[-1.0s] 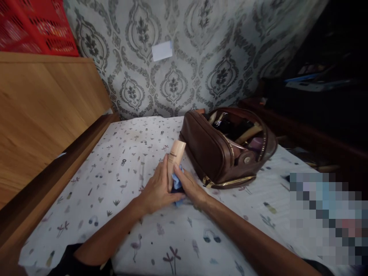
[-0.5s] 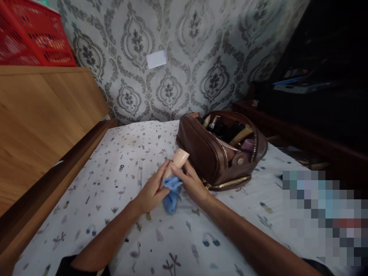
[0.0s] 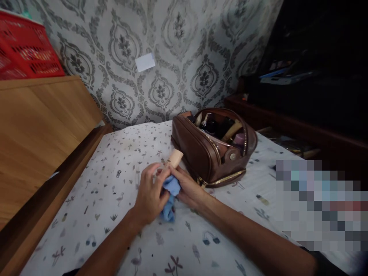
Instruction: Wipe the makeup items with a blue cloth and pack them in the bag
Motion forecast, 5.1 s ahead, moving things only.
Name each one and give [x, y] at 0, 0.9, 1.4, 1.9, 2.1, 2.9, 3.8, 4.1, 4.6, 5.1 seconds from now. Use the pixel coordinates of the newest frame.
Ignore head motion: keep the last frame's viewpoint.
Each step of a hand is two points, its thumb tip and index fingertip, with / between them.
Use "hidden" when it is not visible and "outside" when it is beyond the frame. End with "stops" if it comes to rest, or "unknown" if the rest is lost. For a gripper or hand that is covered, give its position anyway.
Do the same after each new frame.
beige makeup tube: [171, 164] [174, 161] [162, 189] [158, 193] [150, 177] [152, 188] [164, 163] [161, 169] [167, 168] [157, 169]
blue cloth: [170, 195] [167, 161] [150, 157] [141, 157] [132, 157] [132, 158] [159, 172] [151, 171] [164, 167] [137, 173]
left hand: [166, 185]/[171, 171] [178, 164]/[173, 151] [160, 150]/[154, 151] [142, 148]/[137, 148] [138, 146]/[133, 151] [122, 142]/[129, 154] [162, 155]/[162, 160] [166, 166]/[162, 165] [168, 165]/[169, 161] [145, 158]/[140, 168]
right hand: [168, 164]/[166, 164] [160, 177]/[156, 164] [151, 202]/[151, 186] [157, 182]/[147, 197] [149, 196]/[153, 176] [155, 184]/[144, 196] [161, 172]/[160, 181] [162, 172]/[162, 175] [166, 168]/[164, 163] [170, 163]/[172, 160]

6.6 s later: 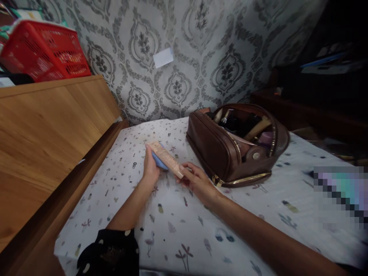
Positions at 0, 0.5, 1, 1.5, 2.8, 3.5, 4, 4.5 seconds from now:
beige makeup tube: [166, 159] [167, 158] [168, 156] [233, 127] [245, 129] [244, 132] [247, 133] [239, 125]
blue cloth: [159, 162] [169, 163] [182, 150] [201, 130] [233, 161] [251, 209] [248, 220] [250, 223]
left hand: [145, 144]/[156, 146] [162, 145]/[165, 150] unknown
right hand: [178, 165]/[179, 169] [177, 170]/[177, 165] [182, 180]/[180, 166] [270, 148]/[257, 138] [256, 136]/[251, 135] [253, 144]/[257, 143] [278, 134]/[261, 138] [250, 140]/[244, 138]

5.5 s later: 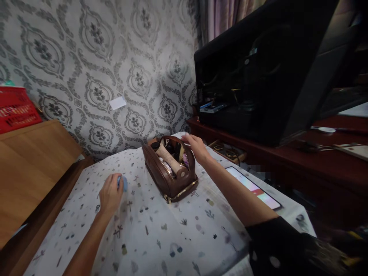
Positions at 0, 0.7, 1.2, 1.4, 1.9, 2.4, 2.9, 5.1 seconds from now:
blue cloth: [123, 183] [115, 197] [115, 197] [115, 197] [115, 197] [115, 197] [115, 197] hidden
right hand: [185, 133]/[180, 138] [169, 136]/[162, 139] [166, 140]/[163, 137] [166, 140]/[163, 137] [165, 142]/[162, 138] [168, 148]/[162, 138] [183, 149]/[176, 148] [159, 164]/[166, 149]

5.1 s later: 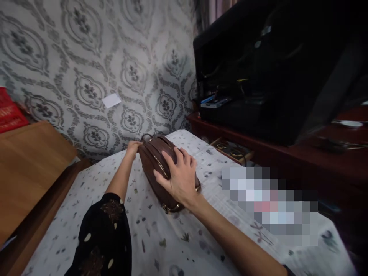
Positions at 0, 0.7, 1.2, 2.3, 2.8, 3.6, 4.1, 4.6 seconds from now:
right hand: [155, 171]/[162, 153] [155, 171]/[162, 154] [154, 173]/[162, 154] [159, 169]/[162, 157] [160, 169]/[164, 153] [163, 166]/[168, 154] stops

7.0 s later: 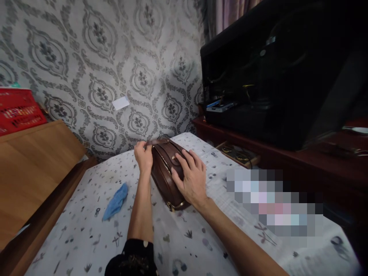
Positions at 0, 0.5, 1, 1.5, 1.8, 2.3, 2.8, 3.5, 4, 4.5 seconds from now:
left hand: [148, 144]/[150, 147] [151, 145]/[151, 149] [170, 139]/[170, 139] [171, 137]/[170, 142] [161, 147]/[158, 142] [150, 147]/[153, 150] [155, 149]/[156, 155] [173, 141]/[171, 148] stops
right hand: [173, 168]/[175, 156] [174, 167]/[182, 152] [175, 167]/[180, 154] [174, 167]/[180, 154] [176, 172]/[185, 154] [169, 179]/[182, 159] [169, 180]/[181, 159] [181, 172]/[186, 158] [188, 172]/[192, 157] [183, 171]/[195, 157]

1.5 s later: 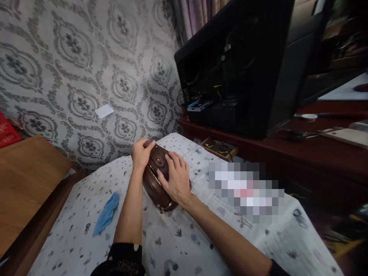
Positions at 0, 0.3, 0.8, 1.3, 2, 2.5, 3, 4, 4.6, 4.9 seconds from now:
left hand: [154, 140]/[154, 145] [145, 151]/[142, 146] [135, 153]/[138, 155] [139, 154]/[141, 159] [155, 144]/[154, 151] [154, 142]/[153, 149] [156, 144]/[155, 149] [162, 153]/[161, 152] stops
right hand: [159, 169]/[163, 156] [160, 173]/[168, 155] [155, 182]/[165, 160] [155, 182]/[165, 160] [167, 173]/[170, 158] [172, 172]/[175, 157] [167, 171]/[179, 157] [166, 170]/[177, 157] [169, 171]/[175, 156] [168, 170]/[174, 156]

